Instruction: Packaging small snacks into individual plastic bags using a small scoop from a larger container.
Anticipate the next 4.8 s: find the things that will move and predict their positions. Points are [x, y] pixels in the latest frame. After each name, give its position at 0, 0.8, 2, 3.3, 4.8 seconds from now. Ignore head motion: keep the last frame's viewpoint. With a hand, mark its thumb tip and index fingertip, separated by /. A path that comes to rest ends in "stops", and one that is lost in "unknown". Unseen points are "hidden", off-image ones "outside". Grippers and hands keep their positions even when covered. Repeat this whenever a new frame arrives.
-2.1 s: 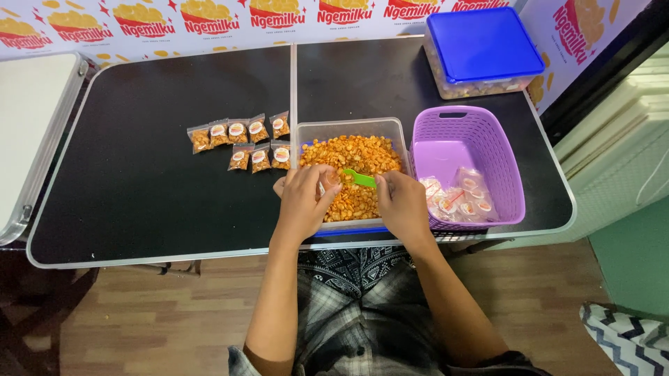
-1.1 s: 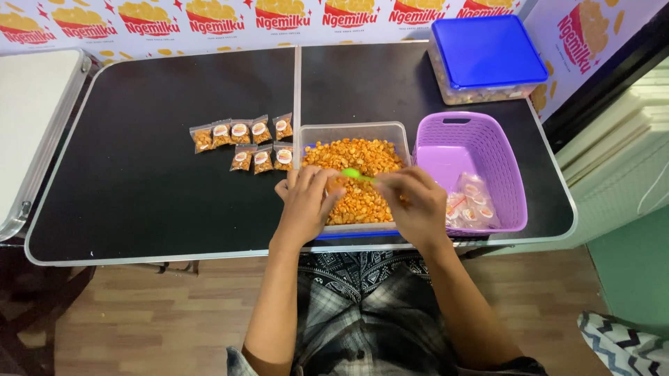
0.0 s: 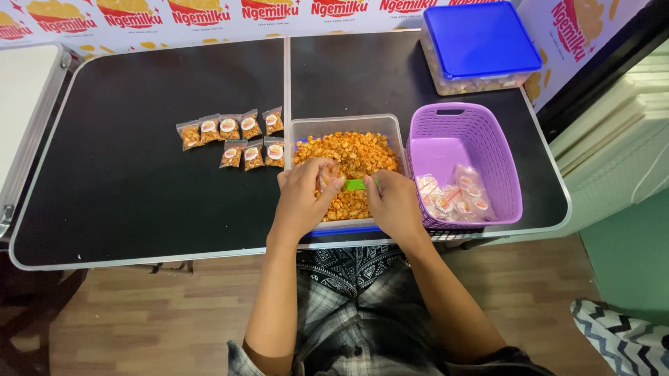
small green plastic scoop: [355, 184] [363, 166] [354, 185] [340, 174] [359, 177]
left hand: [344, 178]/[334, 167] [347, 186]/[333, 170] [338, 179]/[330, 169] [342, 182]/[329, 170] [336, 166]/[328, 164]
right hand: [369, 172]/[376, 198] [382, 162]/[381, 172] [365, 174]/[373, 197] [354, 173]/[355, 182] [377, 166]/[374, 178]

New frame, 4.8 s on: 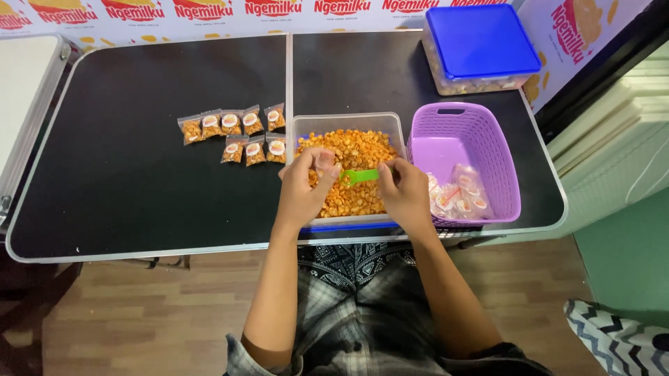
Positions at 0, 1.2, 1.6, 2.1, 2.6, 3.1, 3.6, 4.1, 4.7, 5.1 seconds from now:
small green plastic scoop: [362, 175] [385, 152] [355, 181] [363, 171] [365, 159] [353, 165] [373, 167] [358, 184] [377, 159] [346, 170]
small clear plastic snack bag with round label: [323, 167] [328, 173] [328, 174] [328, 173] [333, 178] [334, 172] [334, 173] [330, 174] [333, 176] [332, 179]
left hand: [341, 163]/[332, 161] [344, 172]/[337, 165] [346, 173]/[338, 166] [347, 173]/[340, 167] [350, 180]/[337, 172] [348, 178]/[335, 175] [351, 176]/[346, 163] [345, 175]/[330, 142] [351, 182]/[333, 147] [352, 183]/[331, 149]
right hand: [380, 165]/[376, 176] [396, 140]/[394, 151] [365, 170]/[375, 191] [380, 163]/[383, 185] [384, 151]/[385, 172] [367, 177]/[374, 183] [387, 175]/[391, 178] [369, 175]/[372, 192] [401, 151]/[397, 167] [358, 174]/[365, 180]

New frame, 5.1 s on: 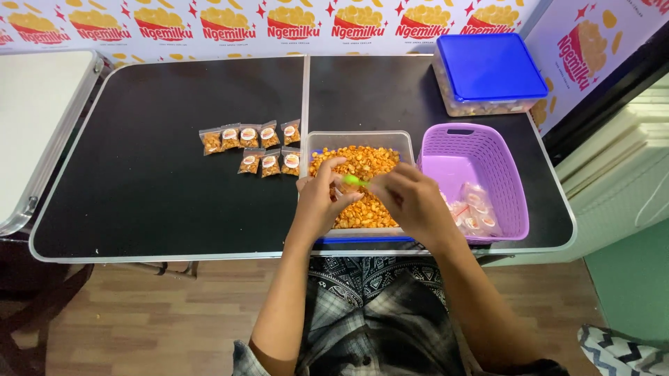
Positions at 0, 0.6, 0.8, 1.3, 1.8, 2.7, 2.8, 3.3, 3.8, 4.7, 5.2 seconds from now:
small green plastic scoop: [359, 182] [361, 184] [360, 177] [355, 186] [388, 180] [386, 175] [397, 168] [367, 193] [389, 176] [387, 166] [363, 175]
small clear plastic snack bag with round label: [344, 190] [346, 192] [347, 191] [342, 190] [360, 193] [357, 187] [349, 180] [335, 182] [340, 182] stops
left hand: [363, 194]/[344, 161] [361, 201]/[356, 163] [359, 198]/[354, 164] [358, 201]/[356, 169] [360, 209]/[361, 183] [369, 195]/[361, 189] [361, 182]/[356, 180] [346, 173]/[341, 179] [354, 181]/[339, 183] [356, 187]/[342, 182] [356, 191]/[343, 184]
right hand: [370, 185]/[376, 191] [371, 178]/[372, 179] [370, 174]/[369, 173] [363, 174]/[361, 179] [401, 172]/[404, 178] [409, 164]/[405, 171] [424, 160]/[419, 166] [374, 183]/[378, 198] [408, 164]/[407, 171] [413, 159]/[410, 171] [382, 172]/[382, 175]

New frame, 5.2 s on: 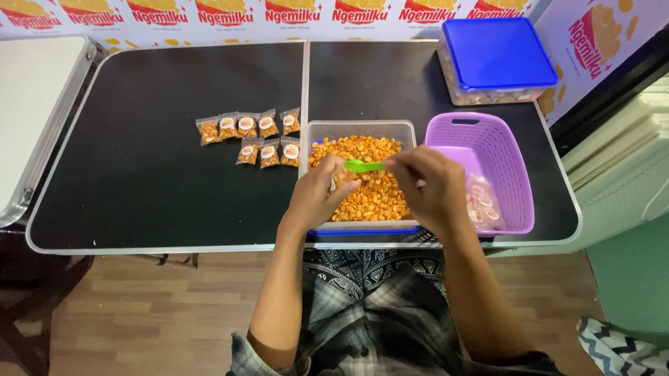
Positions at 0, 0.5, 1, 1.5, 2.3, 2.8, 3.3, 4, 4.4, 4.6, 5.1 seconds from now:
small green plastic scoop: [366, 166] [355, 181] [355, 181] [365, 168] [371, 182] [383, 163] [368, 170] [349, 180] [342, 183] [364, 168] [366, 186]
small clear plastic snack bag with round label: [342, 179] [344, 191] [343, 189] [343, 180] [338, 177] [344, 177] [340, 179] [332, 192] [333, 193] [335, 179] [333, 177]
left hand: [358, 183]/[344, 176] [363, 198]/[357, 185] [363, 197]/[360, 184] [360, 188]/[353, 174] [357, 180]/[348, 171] [355, 185]/[343, 171] [346, 183]/[344, 169] [345, 195]/[345, 187] [346, 196]/[351, 191] [355, 180]/[347, 172] [351, 175]/[341, 168]
right hand: [386, 163]/[385, 166] [364, 164]/[364, 173] [363, 171]/[367, 176] [377, 165]/[378, 168] [388, 174]/[390, 193] [410, 163]/[400, 179] [388, 166]/[392, 172] [362, 167]/[370, 173] [359, 173]/[367, 178] [387, 162]/[395, 176] [377, 183]/[386, 199]

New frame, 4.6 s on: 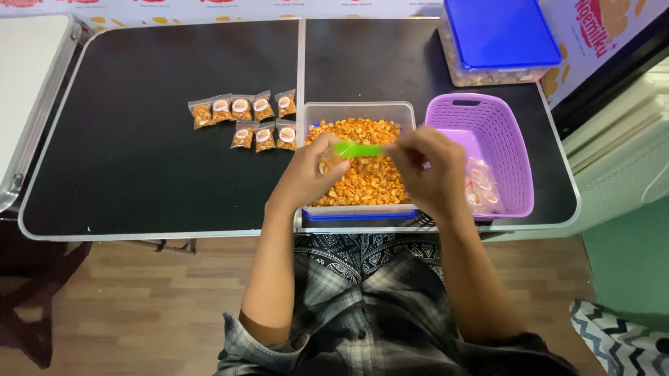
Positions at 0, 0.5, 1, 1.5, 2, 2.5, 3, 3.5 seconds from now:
small green plastic scoop: [361, 150] [363, 170] [382, 160] [357, 162] [353, 169] [360, 169] [382, 166] [369, 171]
small clear plastic snack bag with round label: [331, 162] [329, 160] [337, 166] [338, 168] [335, 181] [338, 182] [335, 165] [333, 164]
left hand: [352, 163]/[344, 155] [348, 158]/[338, 151] [352, 170]/[335, 156] [355, 173]/[343, 159] [353, 181]/[351, 176] [353, 188]/[356, 176] [349, 167]/[349, 152] [353, 166]/[341, 150]
right hand: [384, 144]/[393, 158] [374, 166]/[383, 183] [402, 159]/[403, 176] [372, 169]/[376, 176] [376, 153]/[381, 166] [380, 153]/[388, 163] [393, 158]/[400, 166] [386, 159]/[384, 176]

